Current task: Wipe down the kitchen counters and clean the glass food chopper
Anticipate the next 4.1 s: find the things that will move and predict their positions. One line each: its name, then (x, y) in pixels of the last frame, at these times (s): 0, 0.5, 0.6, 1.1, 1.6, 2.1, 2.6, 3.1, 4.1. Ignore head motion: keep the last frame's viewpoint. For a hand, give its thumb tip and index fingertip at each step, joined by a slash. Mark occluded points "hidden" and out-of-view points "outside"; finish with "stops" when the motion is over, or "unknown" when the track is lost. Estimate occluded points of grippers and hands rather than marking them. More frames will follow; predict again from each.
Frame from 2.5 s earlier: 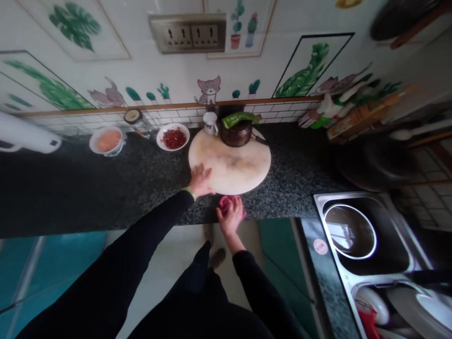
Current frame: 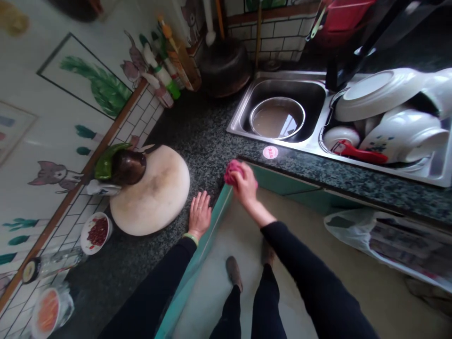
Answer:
pink cleaning cloth: (232, 171) (278, 169) (305, 176) (252, 159) (369, 192) (342, 185) outside outside (426, 209)
left hand: (209, 209)/(210, 196) (209, 208)/(210, 196) (210, 208)/(210, 196) (209, 209)/(210, 196) (319, 188)/(322, 171) (324, 185)/(326, 171) (325, 183)/(327, 172) stops
right hand: (233, 180)/(228, 176) (273, 173)/(266, 171) (294, 181)/(286, 179) (247, 163)/(243, 162) (357, 200)/(348, 198) (331, 190)/(327, 185) (431, 219)/(426, 213) outside (398, 205)/(401, 200)

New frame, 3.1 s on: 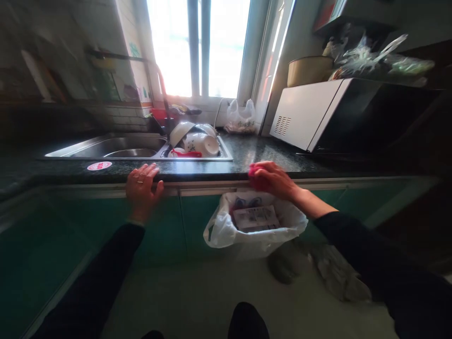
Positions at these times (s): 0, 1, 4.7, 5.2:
pink cleaning cloth: (258, 176) (230, 175) (306, 159) (313, 173)
right hand: (254, 183)/(251, 181) (220, 181)/(218, 177) (316, 163)/(305, 160) unknown

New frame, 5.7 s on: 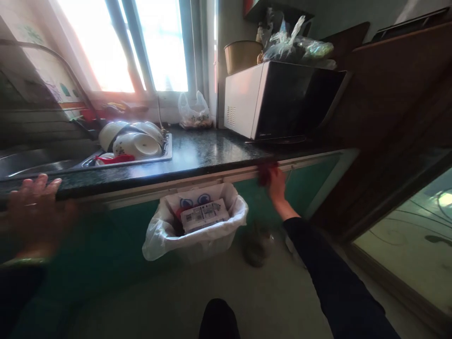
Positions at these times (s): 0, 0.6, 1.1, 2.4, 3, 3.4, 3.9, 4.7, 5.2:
pink cleaning cloth: (266, 173) (231, 178) (195, 187) (205, 166) (134, 186) (210, 172) (174, 168) (217, 165) (212, 164)
left hand: (82, 200)/(62, 171) (94, 198)/(76, 178) (106, 207)/(87, 177) (100, 209)/(84, 179) (99, 211)/(88, 182) (98, 212)/(89, 184) (148, 197)/(152, 187) (211, 168)/(213, 165) (203, 170)/(205, 170)
right hand: (269, 177)/(265, 169) (234, 182)/(228, 179) (199, 191)/(197, 189) (209, 178)/(199, 169) (131, 194)/(114, 190) (211, 176)/(203, 168) (168, 170)/(169, 157) (213, 173)/(209, 163) (206, 169)/(200, 163)

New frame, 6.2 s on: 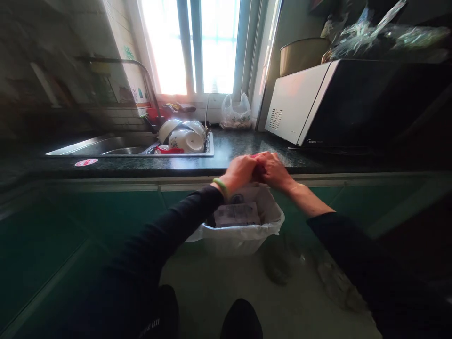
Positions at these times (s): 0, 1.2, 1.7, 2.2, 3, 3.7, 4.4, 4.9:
pink cleaning cloth: (258, 167) (230, 165) (270, 166) (235, 164) (179, 170) (223, 163) (258, 160) hidden
left hand: (251, 170)/(251, 169) (229, 169)/(227, 166) (261, 166)/(261, 165) (227, 170)/(229, 170) (175, 172)/(179, 167) (226, 167)/(227, 166) (264, 166)/(266, 165) (228, 165)/(229, 171)
right hand: (254, 169)/(250, 162) (232, 165)/(226, 161) (265, 164)/(260, 160) (231, 173)/(228, 166) (178, 171)/(175, 164) (228, 174)/(225, 165) (266, 174)/(264, 165) unknown

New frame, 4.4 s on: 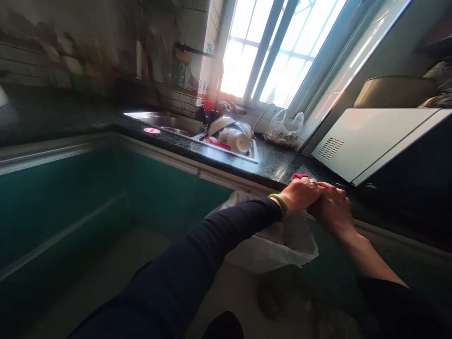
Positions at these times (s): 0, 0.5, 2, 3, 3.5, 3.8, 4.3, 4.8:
pink cleaning cloth: (305, 181) hidden (296, 189) (320, 201) (331, 206) (323, 193) (269, 183) (235, 174)
left hand: (312, 189)/(312, 189) (278, 175)/(275, 181) (285, 188)/(294, 184) (261, 179)/(270, 170) (327, 198)/(326, 188) (319, 201)/(318, 194) (262, 183)/(273, 175) (216, 168)/(226, 161)

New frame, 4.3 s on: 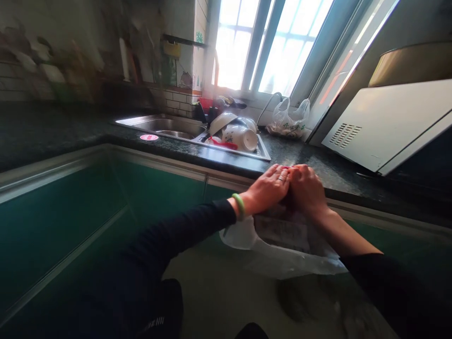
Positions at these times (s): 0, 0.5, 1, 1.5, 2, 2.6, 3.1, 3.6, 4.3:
pink cleaning cloth: (288, 184) (249, 177) (211, 170) (175, 164) (201, 159) (114, 166) (139, 151) (202, 176) (118, 154)
left hand: (282, 185)/(292, 174) (227, 173)/(237, 163) (178, 162)/(189, 153) (176, 164)/(176, 145) (200, 168)/(204, 159) (104, 164)/(102, 159) (133, 152)/(131, 147) (199, 174)/(192, 170) (128, 158)/(120, 152)
right hand: (291, 177)/(288, 175) (238, 163)/(235, 163) (186, 152)/(187, 153) (178, 153)/(175, 146) (238, 181)/(235, 158) (234, 186)/(233, 158) (233, 185)/(232, 158) (232, 186)/(233, 159) (231, 186)/(235, 161)

